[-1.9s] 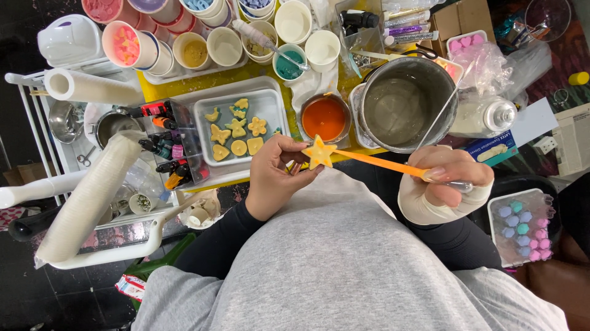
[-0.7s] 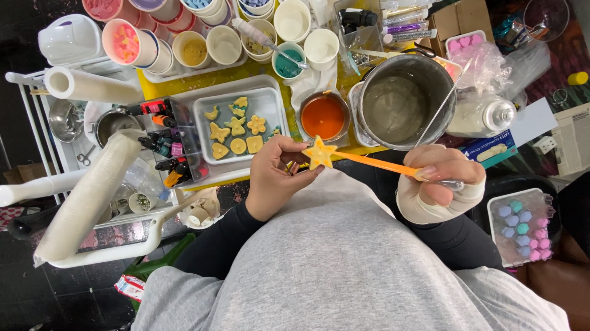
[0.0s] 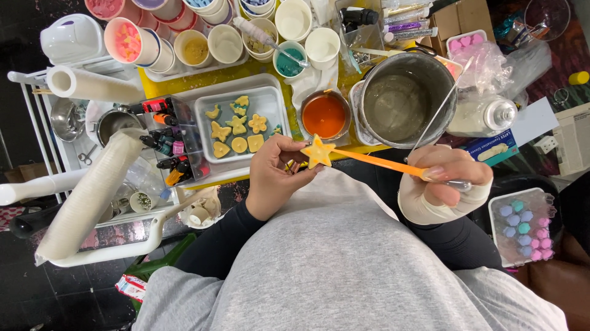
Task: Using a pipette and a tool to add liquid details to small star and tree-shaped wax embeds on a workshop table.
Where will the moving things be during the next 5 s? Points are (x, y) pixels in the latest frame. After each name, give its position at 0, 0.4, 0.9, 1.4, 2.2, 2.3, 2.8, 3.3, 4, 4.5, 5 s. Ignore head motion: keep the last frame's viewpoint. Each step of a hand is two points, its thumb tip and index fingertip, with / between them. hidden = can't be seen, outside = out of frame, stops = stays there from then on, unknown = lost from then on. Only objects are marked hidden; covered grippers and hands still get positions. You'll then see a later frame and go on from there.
yellow star-shaped wax embed: (318, 152) (313, 149) (314, 153) (315, 153) (315, 153) (315, 153) (298, 141) (281, 141) stops
orange wax-coated plastic pipette: (397, 166) (400, 170) (385, 175) (386, 176) (385, 175) (385, 175) (393, 159) (334, 144) (343, 143) (341, 144) (345, 146)
left hand: (319, 169)/(305, 147) (313, 165)/(297, 145) (316, 168)/(301, 148) (316, 168)/(302, 148) (316, 168)/(301, 148) (316, 168)/(301, 148) (300, 157)/(282, 140) (286, 156)/(266, 140) stops
right hand: (444, 202)/(441, 172) (465, 198)/(451, 171) (428, 205)/(422, 178) (430, 206)/(425, 180) (424, 202)/(420, 177) (426, 204)/(421, 178) (427, 197)/(431, 171) (334, 161)/(338, 156) (345, 154)/(348, 156) (345, 155)/(347, 154) (354, 161)/(351, 157)

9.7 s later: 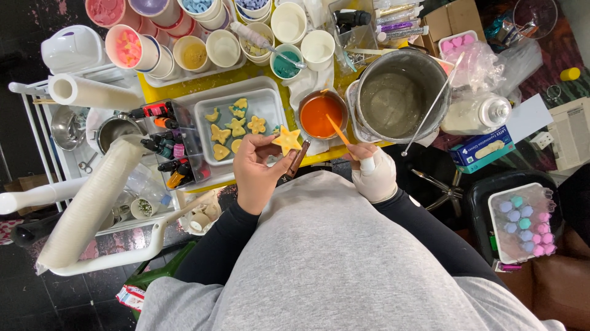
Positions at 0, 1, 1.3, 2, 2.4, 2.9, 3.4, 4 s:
yellow star-shaped wax embed: (288, 140) (318, 127) (319, 128) (315, 126) (314, 124) (312, 123) (311, 125) (314, 128)
orange wax-coated plastic pipette: (345, 140) (397, 153) (386, 157) (380, 152) stops
left hand: (292, 155)/(274, 141) (321, 144)/(303, 126) (322, 145)/(303, 128) (319, 142)/(300, 125) stops
right hand: (351, 154)/(351, 148) (452, 181)/(451, 161) (427, 186)/(431, 165) (418, 180)/(423, 159) (422, 181)/(426, 160) (418, 179)/(424, 157) (418, 179)/(423, 158) (422, 183)/(425, 162)

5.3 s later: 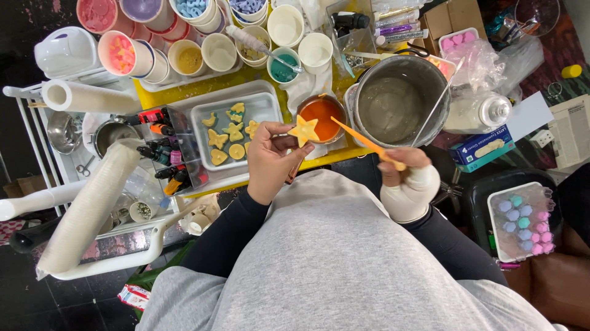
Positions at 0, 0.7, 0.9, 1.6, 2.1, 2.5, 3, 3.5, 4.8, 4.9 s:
yellow star-shaped wax embed: (304, 130) (297, 129) (296, 130) (281, 127) (278, 124) (277, 133) (268, 147) (285, 142) (280, 131) (280, 132)
orange wax-coated plastic pipette: (368, 143) (337, 145) (337, 144) (331, 138) (330, 138) (323, 134) stops
left hand: (309, 148)/(290, 130) (299, 147)/(281, 126) (297, 147)/(281, 127) (286, 146)/(268, 127) (283, 141)/(267, 121) (280, 147)/(263, 128) (271, 161)/(252, 142) (287, 158)/(270, 136) (284, 145)/(268, 128) (283, 144)/(267, 127)
right hand: (383, 164)/(397, 156) (334, 161)/(341, 152) (334, 159)/(336, 150) (333, 154)/(337, 147) (331, 155)/(341, 136) (326, 164)/(331, 153) (290, 165)/(287, 156) (302, 160)/(300, 152) (319, 146)/(322, 132) (317, 141)/(320, 127)

